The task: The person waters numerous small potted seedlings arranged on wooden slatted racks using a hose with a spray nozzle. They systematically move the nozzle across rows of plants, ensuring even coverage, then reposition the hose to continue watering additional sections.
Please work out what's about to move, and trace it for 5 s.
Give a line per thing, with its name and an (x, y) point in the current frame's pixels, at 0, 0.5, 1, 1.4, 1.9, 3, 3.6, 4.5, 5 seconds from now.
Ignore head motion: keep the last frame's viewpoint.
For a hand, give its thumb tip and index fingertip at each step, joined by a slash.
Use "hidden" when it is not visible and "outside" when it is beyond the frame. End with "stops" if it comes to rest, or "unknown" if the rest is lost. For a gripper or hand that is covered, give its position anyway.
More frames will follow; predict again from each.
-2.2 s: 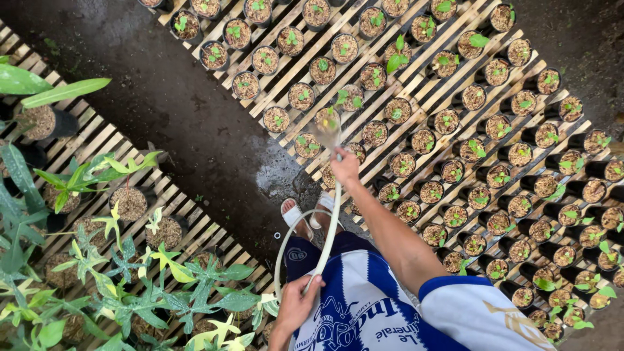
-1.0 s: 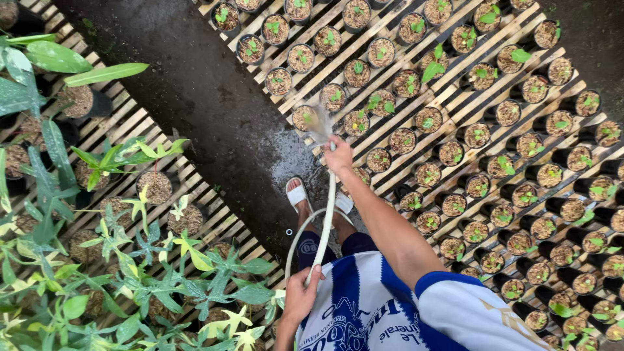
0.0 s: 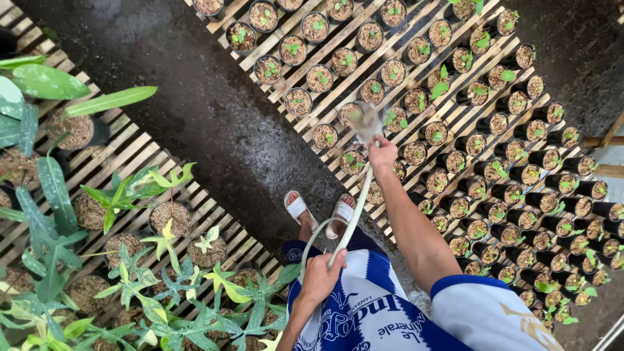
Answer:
pale green garden hose: (359, 208) (360, 205) (374, 151) (383, 130) (394, 118) (438, 88) (454, 72) (464, 66) (469, 63)
left hand: (344, 253)/(342, 268) (347, 247)/(339, 261) (366, 171)/(352, 188) (378, 136)/(363, 153) (381, 114)/(373, 140) (429, 90)/(417, 110) (436, 80)/(423, 104) stops
right hand: (371, 142)/(376, 136) (375, 144)/(380, 140) (391, 112)/(394, 111) (397, 99)/(400, 100) (414, 86)/(416, 87) (470, 50)/(474, 52) (495, 34)/(501, 33) (515, 24)/(521, 24) (524, 20)/(531, 17)

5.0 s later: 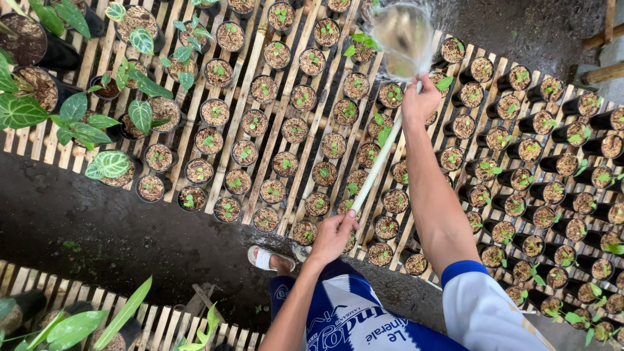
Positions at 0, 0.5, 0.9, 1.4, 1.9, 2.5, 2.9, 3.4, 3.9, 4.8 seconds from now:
pale green garden hose: (379, 161) (365, 162) (361, 162) (349, 171) (327, 209) (292, 251) (290, 277) (322, 216) (325, 202) (312, 215)
left hand: (353, 213)/(357, 230) (342, 220)/(348, 236) (336, 221)/(342, 235) (326, 234)/(333, 247) (298, 276)/(309, 284) (276, 298)/(285, 302) (299, 166)/(301, 158) (302, 245)/(313, 256) (300, 265)/(302, 274) (298, 267)/(299, 272)
right hand: (413, 82)/(419, 73) (388, 85)/(393, 73) (389, 80)/(395, 69) (372, 86)/(377, 79) (351, 128)/(357, 120) (302, 186)/(306, 175) (295, 211)/(299, 192) (335, 161)/(337, 143) (325, 97)/(320, 102) (329, 132)/(333, 118)

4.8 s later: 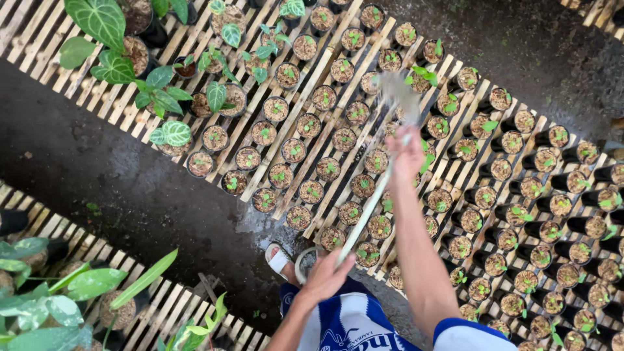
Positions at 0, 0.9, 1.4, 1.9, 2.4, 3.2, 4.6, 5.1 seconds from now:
pale green garden hose: (369, 211) (356, 237) (360, 241) (322, 297) (331, 311) (315, 321) (320, 287) (333, 243)
left hand: (347, 257)/(344, 264) (335, 292)/(330, 294) (339, 293)/(336, 297) outside outside outside outside (319, 303)/(317, 316)
right hand: (400, 138)/(405, 127) (368, 167)/(368, 162) (373, 164)/(374, 159) (321, 221)/(320, 215) (333, 230)/(333, 225) (304, 234)/(304, 227) (315, 201)/(319, 193) (335, 163)/(337, 157)

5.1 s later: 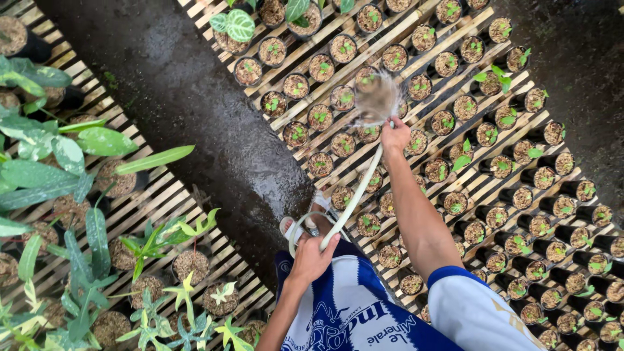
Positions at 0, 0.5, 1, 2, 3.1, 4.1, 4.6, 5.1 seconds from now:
pale green garden hose: (359, 193) (396, 156) (431, 130) (412, 147) (222, 179) (210, 117) (195, 105) (182, 102)
left hand: (337, 235)/(326, 248) (378, 185)/(365, 202) (411, 157)/(395, 178) (392, 179)/(373, 198) (170, 231)/(171, 249) (166, 137)/(161, 163) (145, 114)/(147, 139) (117, 113)/(111, 138)
right hand: (385, 122)/(389, 118) (431, 90)/(436, 88) (483, 62)/(487, 61) (451, 86)/(456, 84) (258, 116)/(265, 112) (244, 61)/(250, 59) (233, 55)/(240, 51) (237, 57)/(245, 55)

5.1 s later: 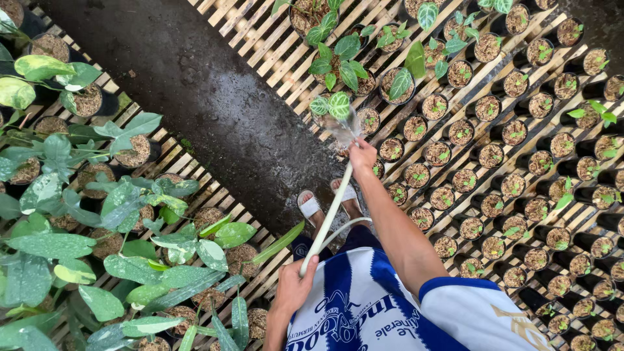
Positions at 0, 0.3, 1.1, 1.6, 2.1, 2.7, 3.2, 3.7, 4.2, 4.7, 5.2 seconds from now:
pale green garden hose: (331, 212) (340, 223) (356, 230) (410, 196) (416, 191) (379, 240) (388, 235) (432, 202) (479, 163) (527, 132) (540, 132)
left hand: (316, 257)/(310, 277) (318, 265)/(310, 285) (343, 270)/(337, 290) (402, 235)/(389, 247) (415, 232)/(403, 244) (368, 277)/(359, 295) (377, 268)/(364, 286) (429, 230)/(413, 242) (483, 189)/(464, 204) (529, 155)/(505, 176) (526, 162)/(504, 184)
right hand: (352, 145)/(356, 139) (360, 164)/(364, 159) (369, 167)/(370, 163) (427, 126)/(430, 121) (425, 118)/(429, 112) (392, 182)/(395, 178) (409, 178)/(411, 174) (450, 146)/(453, 143) (501, 103)/(506, 102) (571, 71)/(576, 67) (597, 66)/(603, 62)

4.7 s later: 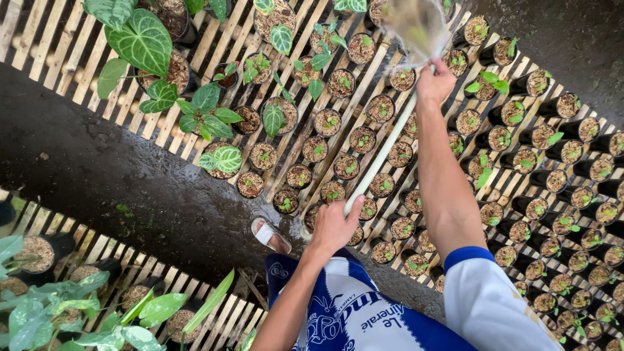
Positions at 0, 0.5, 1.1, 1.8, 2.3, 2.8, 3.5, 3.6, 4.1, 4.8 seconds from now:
pale green garden hose: (384, 151) (392, 152) (382, 168) (346, 216) (312, 258) (311, 232) (321, 210) (323, 209) (334, 192) (349, 187)
left hand: (361, 197)/(353, 217) (364, 202)/(355, 225) (354, 225)/(342, 245) (319, 271)/(312, 282) (283, 317)/(277, 329) (287, 296)/(284, 307) (304, 269)/(298, 286) (306, 267)/(301, 284) (315, 254)/(308, 273) (326, 246)/(318, 266)
right hand: (425, 66)/(430, 59) (441, 61)/(447, 53) (422, 85)/(427, 80) (380, 132)/(383, 125) (340, 184)/(346, 176) (336, 143)/(340, 137) (337, 121)/(342, 112) (339, 119)/(345, 111) (356, 101)/(363, 93) (380, 87)/(384, 80)

